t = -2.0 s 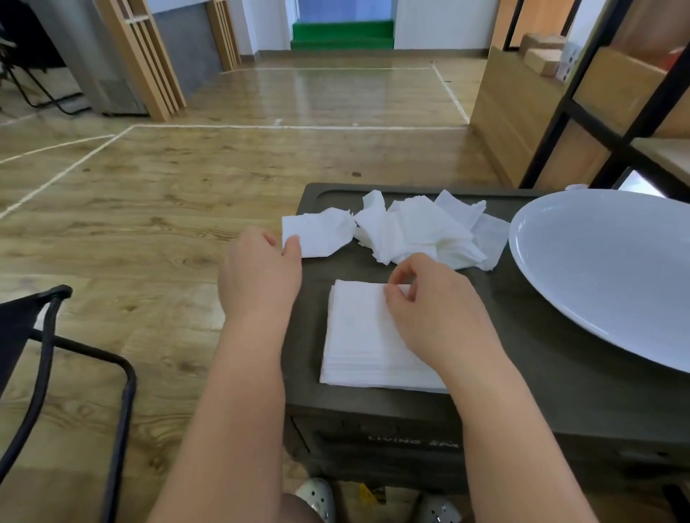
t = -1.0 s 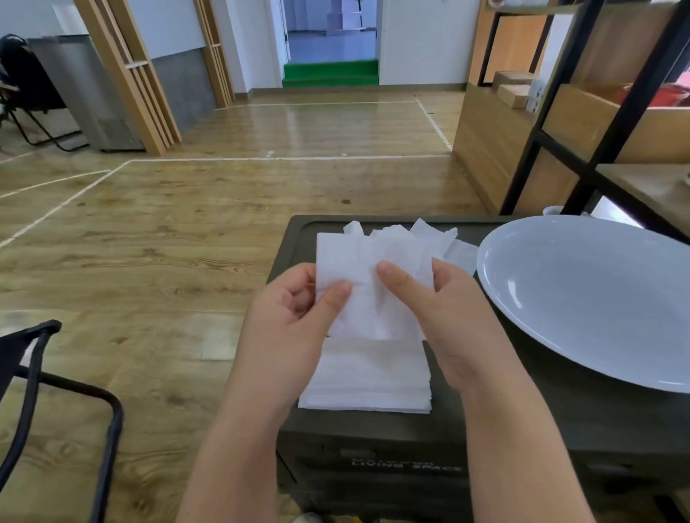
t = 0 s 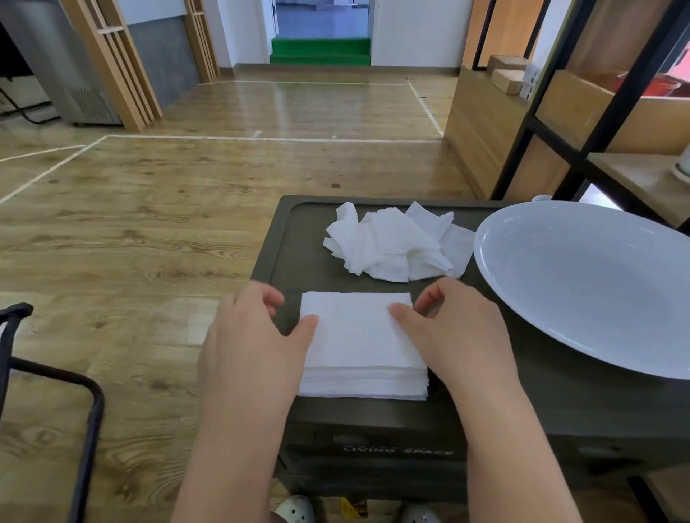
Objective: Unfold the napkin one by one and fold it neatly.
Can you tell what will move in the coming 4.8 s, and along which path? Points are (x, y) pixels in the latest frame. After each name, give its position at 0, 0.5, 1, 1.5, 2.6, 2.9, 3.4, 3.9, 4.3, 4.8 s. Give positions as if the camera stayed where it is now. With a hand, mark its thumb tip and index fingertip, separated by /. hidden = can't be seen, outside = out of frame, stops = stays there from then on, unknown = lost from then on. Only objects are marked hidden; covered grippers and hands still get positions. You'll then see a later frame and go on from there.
white paper napkin: (353, 242) (353, 242) (353, 242) (361, 235) (354, 328) (360, 330) (362, 337) stops
left hand: (311, 304)/(284, 297) (333, 305)/(332, 288) (315, 219)/(302, 265) (332, 218)/(327, 226) (306, 287)/(304, 299) (313, 293)/(305, 313) (315, 283)/(301, 290) (325, 302)/(320, 314) (325, 291)/(317, 307) (381, 218)/(379, 218)
right hand: (396, 297)/(416, 305) (378, 295)/(383, 296) (407, 262)/(409, 268) (425, 260)/(426, 262) (391, 287)/(410, 319) (393, 289)/(412, 313) (414, 280)/(429, 280) (395, 299)/(399, 305) (393, 295)/(399, 303) (419, 274)/(430, 286)

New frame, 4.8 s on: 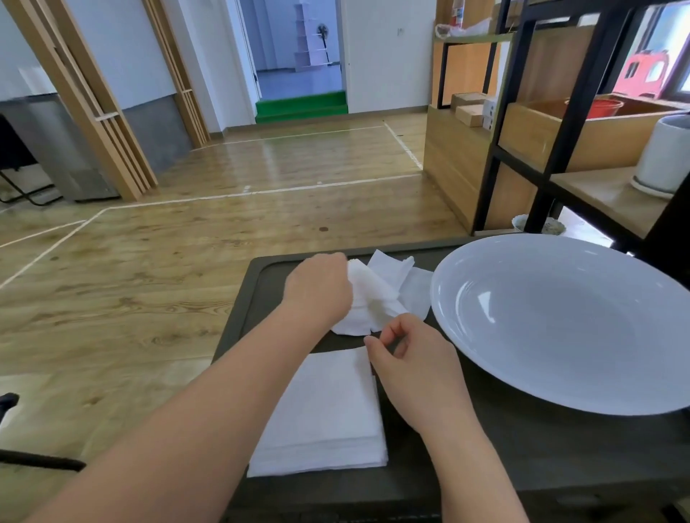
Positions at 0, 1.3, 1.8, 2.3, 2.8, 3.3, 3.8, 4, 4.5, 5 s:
white paper napkin: (365, 284) (314, 351) (286, 405) (286, 414) (300, 415) stops
white paper napkin: hidden hidden (304, 301) (304, 301) (304, 301) (312, 298) (334, 290) (327, 325) (314, 347) (311, 368)
left hand: (337, 274)/(338, 274) (283, 335)/(294, 328) (270, 341)/(273, 367) (267, 357)/(260, 372) (267, 343)/(253, 352) (293, 290)/(281, 303) (329, 300)/(349, 306) (331, 324)/(351, 335) (293, 335)/(304, 322) (268, 352)/(272, 379)
right hand: (369, 331)/(380, 343) (351, 310)/(345, 334) (339, 330)/(360, 364) (340, 351)/(364, 372) (376, 335)/(389, 344) (369, 327)/(381, 339) (355, 291)/(360, 292) (355, 301)/(362, 324) (370, 284)/(352, 308) (336, 347)/(348, 365)

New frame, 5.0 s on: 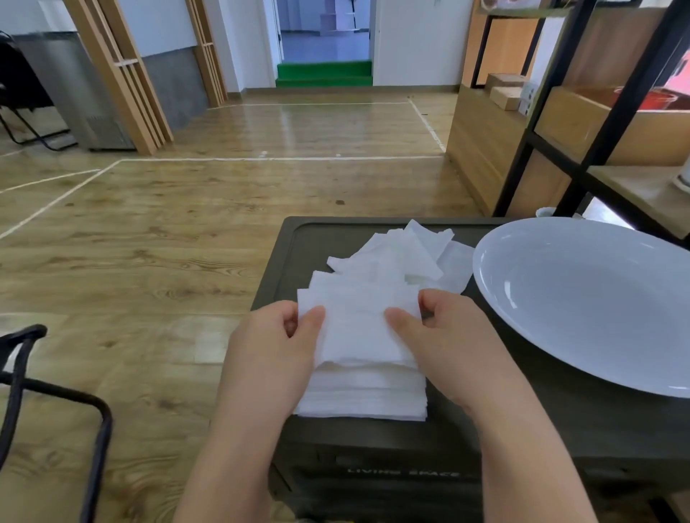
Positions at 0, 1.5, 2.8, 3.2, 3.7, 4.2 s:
white paper napkin: (359, 322) (374, 331) (366, 340) (370, 322) (358, 340) (356, 343)
left hand: (319, 302)/(319, 330) (331, 292)/(336, 298) (343, 298)/(334, 299) (328, 290)/(353, 300) (314, 303)/(298, 346) (317, 308)/(307, 333)
right hand: (388, 304)/(397, 323) (393, 305)/(395, 306) (403, 304)/(409, 289) (417, 284)/(400, 295) (392, 308)/(392, 291) (390, 317)/(403, 284)

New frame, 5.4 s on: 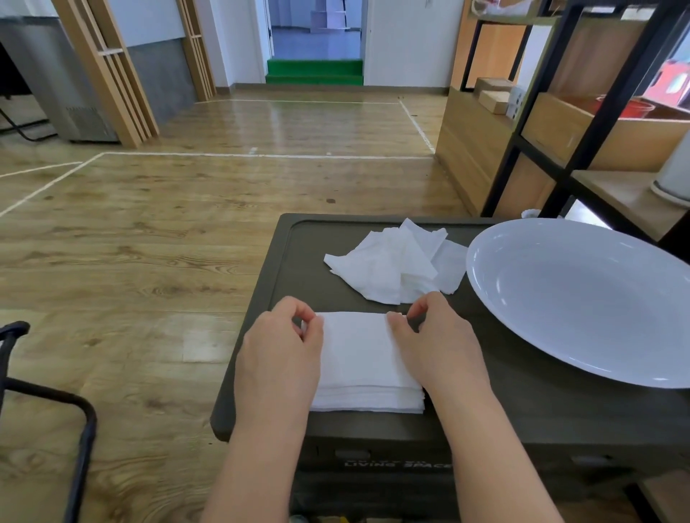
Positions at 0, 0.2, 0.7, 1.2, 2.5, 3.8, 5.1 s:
white paper napkin: (370, 270) (370, 270) (370, 270) (387, 248) (401, 268) (368, 344) (373, 341)
left hand: (313, 311)/(314, 320) (311, 310)/(312, 318) (294, 287)/(297, 306) (317, 296)/(312, 300) (378, 277)/(360, 273) (322, 301)/(308, 302) (327, 301)/(314, 318)
right hand: (394, 308)/(410, 312) (391, 308)/(407, 310) (399, 290)/(402, 294) (406, 266)/(407, 270) (449, 237)/(448, 240) (406, 301)/(416, 312) (404, 318)/(433, 360)

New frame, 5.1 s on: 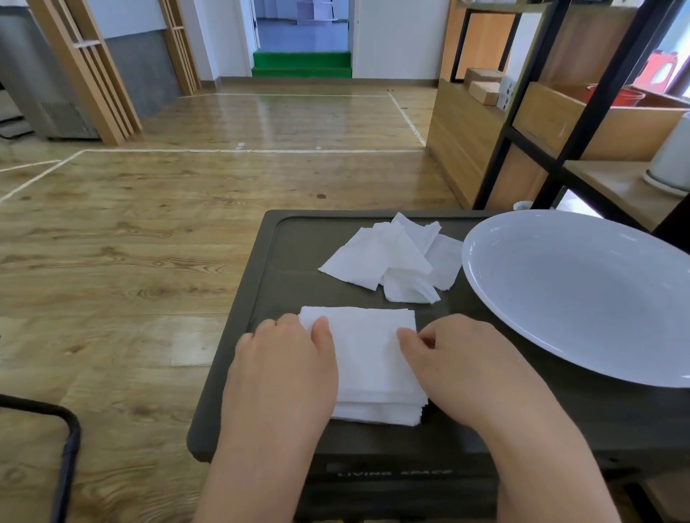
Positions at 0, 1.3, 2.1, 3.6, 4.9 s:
white paper napkin: (364, 350) (349, 361) (349, 361) hidden hidden
white paper napkin: (357, 260) (334, 218) (355, 301) (357, 330) (364, 354)
left hand: (314, 305)/(301, 323) (275, 274)/(255, 261) (310, 258)/(330, 279) (315, 286)/(304, 253) (352, 314)/(349, 310)
right hand: (398, 321)/(430, 366) (354, 224)/(345, 226) (410, 273)/(395, 293) (395, 290)/(393, 313) (369, 335)/(389, 347)

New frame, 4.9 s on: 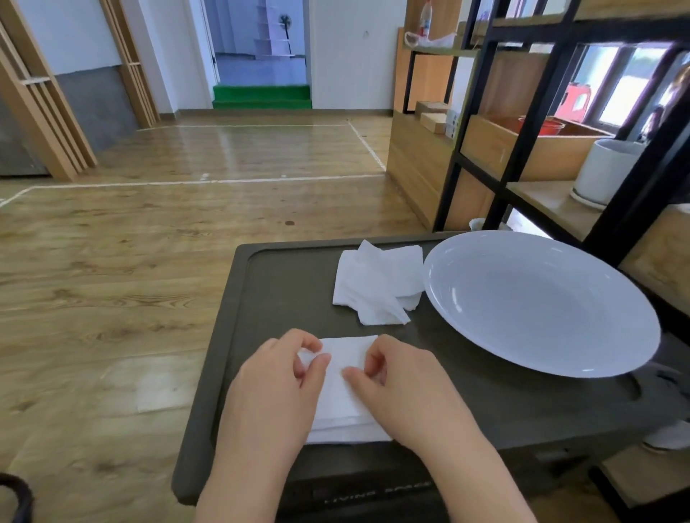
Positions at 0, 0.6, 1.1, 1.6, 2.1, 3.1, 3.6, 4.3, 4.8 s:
white paper napkin: (339, 378) (322, 389) (322, 389) (322, 389) hidden hidden hidden hidden hidden
white paper napkin: (376, 287) (370, 284) (323, 272) (309, 322) (330, 355) (324, 377) (334, 372) stops
white paper napkin: hidden hidden hidden hidden (365, 281) (365, 281) (365, 281) (361, 268) (331, 231)
left hand: (326, 342)/(323, 338) (313, 325)/(310, 331) (293, 316)/(259, 274) (278, 298)/(286, 322) (279, 311)/(289, 338) (277, 337)/(263, 328) (303, 343)/(300, 345) (282, 303)/(288, 309) (297, 285)/(289, 278)
right hand: (344, 360)/(363, 369) (392, 302)/(390, 303) (373, 258)/(364, 270) (346, 289)/(334, 296) (374, 304)/(378, 341) (367, 333)/(375, 320) (367, 321)/(361, 323) (388, 237)/(386, 247) (378, 201)/(372, 208)

